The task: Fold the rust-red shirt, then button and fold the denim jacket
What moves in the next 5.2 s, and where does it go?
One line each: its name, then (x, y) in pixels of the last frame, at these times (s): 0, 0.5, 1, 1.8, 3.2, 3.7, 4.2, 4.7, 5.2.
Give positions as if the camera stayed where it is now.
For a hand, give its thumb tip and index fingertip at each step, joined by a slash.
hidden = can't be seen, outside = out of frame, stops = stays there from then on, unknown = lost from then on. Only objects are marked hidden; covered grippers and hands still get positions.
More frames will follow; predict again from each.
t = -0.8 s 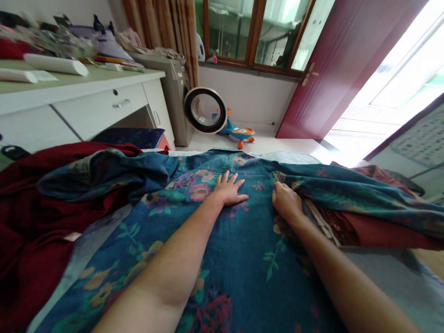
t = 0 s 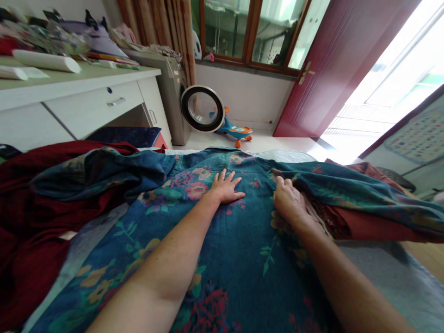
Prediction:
teal floral denim jacket: (232, 228) (231, 228) (227, 222) (221, 219) stops
right hand: (275, 191)/(275, 183) (259, 195)/(268, 189) (232, 182)/(231, 175) (216, 185)/(219, 175) stops

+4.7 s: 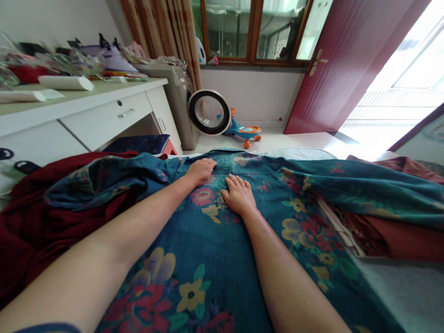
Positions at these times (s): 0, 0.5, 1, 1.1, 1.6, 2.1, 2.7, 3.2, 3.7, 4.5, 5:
left hand: (212, 168)/(215, 164) (209, 167)/(207, 163) (198, 198)/(194, 186) (191, 198)/(188, 186) (150, 199)/(164, 189) (192, 211)/(190, 196) (135, 213)/(139, 208) (143, 207)/(142, 203) (134, 210)/(139, 206) (162, 224)/(162, 216) (158, 225)/(160, 221)
right hand: (222, 191)/(224, 179) (222, 190)/(224, 178) (223, 190)/(225, 178) (223, 190)/(225, 178) (222, 190)/(225, 178) (222, 190)/(225, 179) (222, 190)/(225, 179) (222, 190)/(225, 179) (223, 190)/(226, 179) (223, 191)/(226, 179) (207, 199)/(207, 187)

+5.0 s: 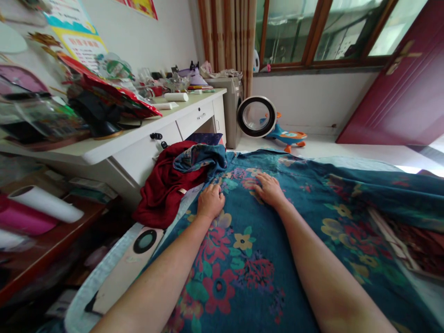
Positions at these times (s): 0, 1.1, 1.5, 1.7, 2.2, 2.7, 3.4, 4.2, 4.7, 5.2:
left hand: (220, 194)/(221, 193) (205, 173)/(207, 173) (210, 182)/(209, 176) (210, 179)/(208, 176) (209, 176)/(208, 175) (210, 180)/(208, 180) (207, 181)/(204, 180) (242, 190)/(235, 179) (229, 198)/(220, 186) (224, 210)/(215, 197)

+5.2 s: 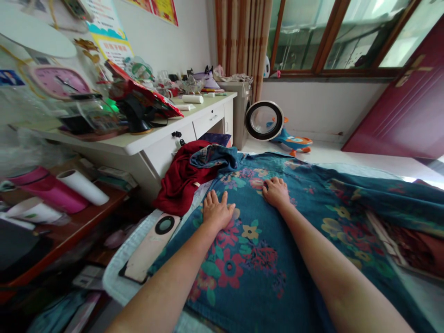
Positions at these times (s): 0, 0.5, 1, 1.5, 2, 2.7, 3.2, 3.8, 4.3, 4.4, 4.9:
teal floral denim jacket: (274, 211) (272, 211) (272, 216) (275, 223) (278, 226) stops
left hand: (233, 204)/(225, 192) (232, 207)/(224, 195) (229, 211)/(225, 198) (248, 260)/(253, 238) (240, 291)/(245, 258) (231, 304)/(236, 294) outside/(234, 325) (223, 331)/outside (234, 315)/(238, 308) (236, 305)/(241, 282) (241, 304)/(241, 264)
right hand: (263, 186)/(264, 185) (259, 206)/(261, 196) (260, 262)/(259, 235) (259, 281)/(259, 249) (272, 325)/(265, 283) (285, 276)/(284, 253) (287, 282)/(285, 256) (286, 283)/(284, 256) (286, 283)/(284, 257) (286, 284)/(284, 257) (294, 325)/(291, 285)

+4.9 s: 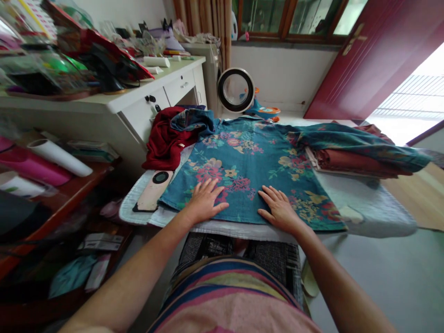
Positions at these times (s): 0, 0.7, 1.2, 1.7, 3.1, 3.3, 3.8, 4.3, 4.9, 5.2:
left hand: (228, 204)/(226, 188) (258, 191)/(257, 179) (255, 187)/(249, 173) (255, 189)/(250, 173) (254, 146)/(251, 142) (254, 147)/(251, 141) (253, 146)/(242, 140) unknown
right hand: (260, 208)/(258, 193) (269, 205)/(268, 191) (257, 177)/(254, 172) (255, 153)/(258, 147) (259, 154)/(257, 148) (258, 147)/(255, 141) (257, 135)/(262, 131) (244, 132)/(246, 126) (246, 127)/(249, 123) (253, 126)/(256, 126)

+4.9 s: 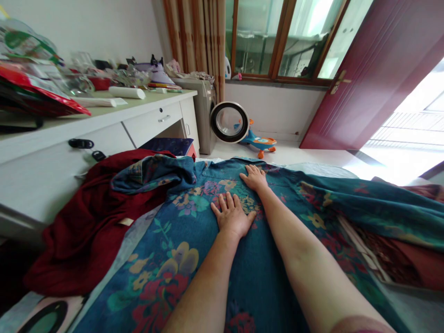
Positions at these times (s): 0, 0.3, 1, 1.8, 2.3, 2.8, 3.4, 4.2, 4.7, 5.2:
right hand: (242, 173)/(246, 167) (251, 171)/(256, 170) (260, 173)/(270, 170) (273, 187)/(274, 183) (276, 214)/(281, 201) (278, 227)/(276, 211) (263, 219)/(262, 205) (262, 210)/(260, 198) (274, 200)/(286, 192) (283, 219)/(293, 208)

